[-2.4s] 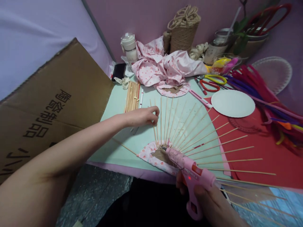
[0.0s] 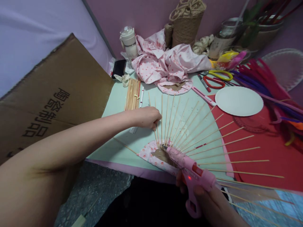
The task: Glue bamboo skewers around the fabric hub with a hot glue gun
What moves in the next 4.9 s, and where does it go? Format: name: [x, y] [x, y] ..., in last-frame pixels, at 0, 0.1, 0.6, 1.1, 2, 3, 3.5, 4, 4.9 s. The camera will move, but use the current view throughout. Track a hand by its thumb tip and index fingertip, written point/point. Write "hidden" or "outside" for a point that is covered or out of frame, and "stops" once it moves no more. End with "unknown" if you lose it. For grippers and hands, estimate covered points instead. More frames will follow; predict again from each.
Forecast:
pink hot glue gun: [191, 172] [191, 171] [190, 171] [190, 171] [190, 171] [187, 171] [185, 172] stops
left hand: [153, 128]/[152, 126] [153, 128]/[152, 126] [153, 128]/[152, 126] [153, 128]/[152, 125] [153, 129]/[152, 126] [140, 108]/[140, 110] [151, 116]/[148, 122] [124, 101]/[125, 104] [125, 101]/[122, 103]

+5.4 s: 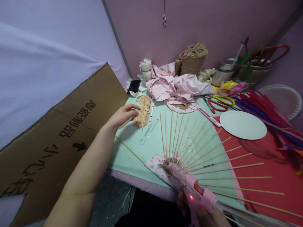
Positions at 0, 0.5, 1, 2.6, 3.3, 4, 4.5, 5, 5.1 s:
pink hot glue gun: [192, 188] [200, 187] [200, 179] [177, 160] [178, 159] [174, 156] [181, 161] [193, 179] [194, 180]
bamboo skewer: [134, 112] [128, 114] [137, 118] [148, 125] [149, 125] [150, 125] [150, 126] [155, 127] [156, 127]
left hand: [138, 114]/[139, 111] [136, 123]/[136, 122] [146, 136]/[147, 139] [155, 137]/[153, 141] [155, 138]/[154, 142] [156, 139]/[154, 141] [156, 137]/[154, 141] [161, 137]/[159, 140] [162, 137]/[159, 141]
right hand: [193, 198]/[173, 186] [202, 199]/[183, 195] [200, 182]/[188, 189] [175, 159]/[191, 186] [176, 158]/[192, 182] [169, 155]/[188, 178] [175, 166]/[176, 178] [188, 184]/[177, 183] [189, 184]/[178, 185]

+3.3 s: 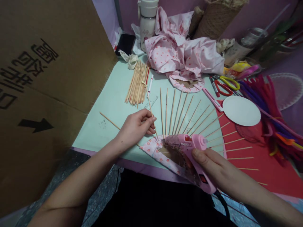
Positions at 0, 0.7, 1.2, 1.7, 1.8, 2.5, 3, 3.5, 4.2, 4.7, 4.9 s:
pink hot glue gun: [187, 146] [184, 142] [195, 149] [206, 169] [207, 169] [207, 171] [200, 171] [207, 174] [204, 173] stops
bamboo skewer: [149, 101] [150, 101] [150, 102] [155, 105] [155, 105] [158, 111] stops
left hand: [156, 118]/[153, 122] [156, 119]/[154, 122] [157, 117]/[154, 122] [160, 117]/[158, 121] [161, 118]/[158, 121] [165, 122]/[158, 126] [157, 118]/[153, 117] [161, 120]/[161, 118] [159, 118]/[159, 121] [160, 120]/[162, 119] [159, 119]/[161, 117]
right hand: [190, 146]/[198, 168] [184, 143]/[196, 166] [192, 157]/[182, 166] [209, 179]/[181, 169] [209, 179]/[182, 171] [209, 178]/[185, 174] [200, 182]/[184, 179] [212, 183]/[184, 174] [205, 182]/[185, 182] [204, 182]/[186, 180] [201, 183]/[185, 178]

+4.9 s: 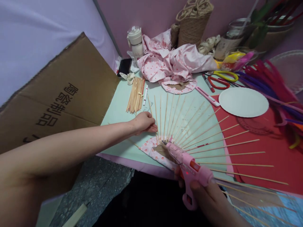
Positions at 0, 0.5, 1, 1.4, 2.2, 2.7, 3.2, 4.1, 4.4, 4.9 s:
left hand: [155, 123]/[156, 120] [154, 123]/[154, 120] [155, 124]/[157, 125] [154, 123]/[155, 126] [155, 126]/[156, 127] [154, 128]/[154, 129] [156, 134]/[154, 128] stops
right hand: [183, 173]/[176, 173] [181, 173]/[176, 172] [181, 175]/[177, 175] [180, 175]/[177, 177] [186, 172]/[175, 173] [184, 172]/[177, 171] [181, 176]/[179, 174] [182, 177]/[178, 173] [181, 179]/[177, 173] [181, 176]/[173, 167]

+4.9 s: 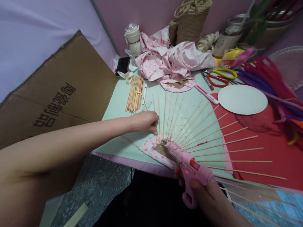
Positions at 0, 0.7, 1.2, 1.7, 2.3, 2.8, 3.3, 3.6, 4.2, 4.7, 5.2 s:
pink hot glue gun: [189, 166] [188, 166] [189, 166] [189, 167] [189, 166] [183, 166] [184, 167] [184, 167] [173, 169] [176, 175] [177, 177]
pink fabric hub with skewer spokes: [162, 151] [162, 151] [162, 151] [162, 151] [162, 151] [162, 151] [162, 151] [162, 154] [173, 151] [174, 153] [183, 152]
bamboo skewer: [155, 113] [155, 113] [155, 113] [155, 113] [155, 113] [155, 113] [155, 113] [157, 115] [163, 115] [167, 116] [172, 114]
bamboo skewer: [150, 118] [150, 118] [151, 118] [151, 118] [151, 118] [150, 118] [150, 118] [150, 117] [152, 114] [156, 113] [162, 113]
left hand: [156, 134]/[153, 127] [156, 134]/[153, 127] [157, 133]/[152, 127] [157, 134]/[153, 128] [157, 132]/[152, 126] [149, 130]/[145, 131] [151, 151]/[151, 140] [148, 161]/[153, 139] [153, 152]/[154, 135] [153, 155]/[156, 138] [160, 154]/[163, 139]
right hand: [180, 174]/[172, 165] [180, 174]/[171, 168] [180, 176]/[176, 171] [180, 176]/[176, 174] [181, 175]/[177, 173] [180, 177]/[171, 174] [183, 179]/[171, 173] [180, 180]/[170, 173] [173, 196]/[177, 196] [172, 202]/[184, 207] [176, 206]/[183, 212]

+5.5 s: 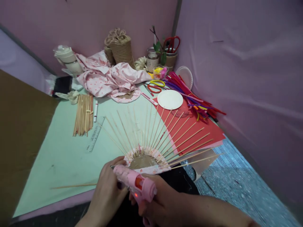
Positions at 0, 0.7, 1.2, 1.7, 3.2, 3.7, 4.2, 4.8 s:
pink hot glue gun: [135, 183] [135, 183] [135, 180] [129, 168] hidden [141, 152] [162, 148] [148, 153]
pink fabric hub with skewer spokes: [143, 163] [148, 154] [149, 156] stops
clear plastic ruler: [95, 134] [95, 134] [95, 134] [95, 134] [95, 134] [95, 134] [95, 134] [90, 147]
left hand: [129, 178]/[126, 164] [133, 166]/[133, 154] [133, 169]/[136, 161] [130, 205]/[133, 181] unknown
right hand: [135, 214]/[140, 208] [135, 212]/[139, 206] [133, 205]/[136, 200] [122, 193]/[114, 169] unknown

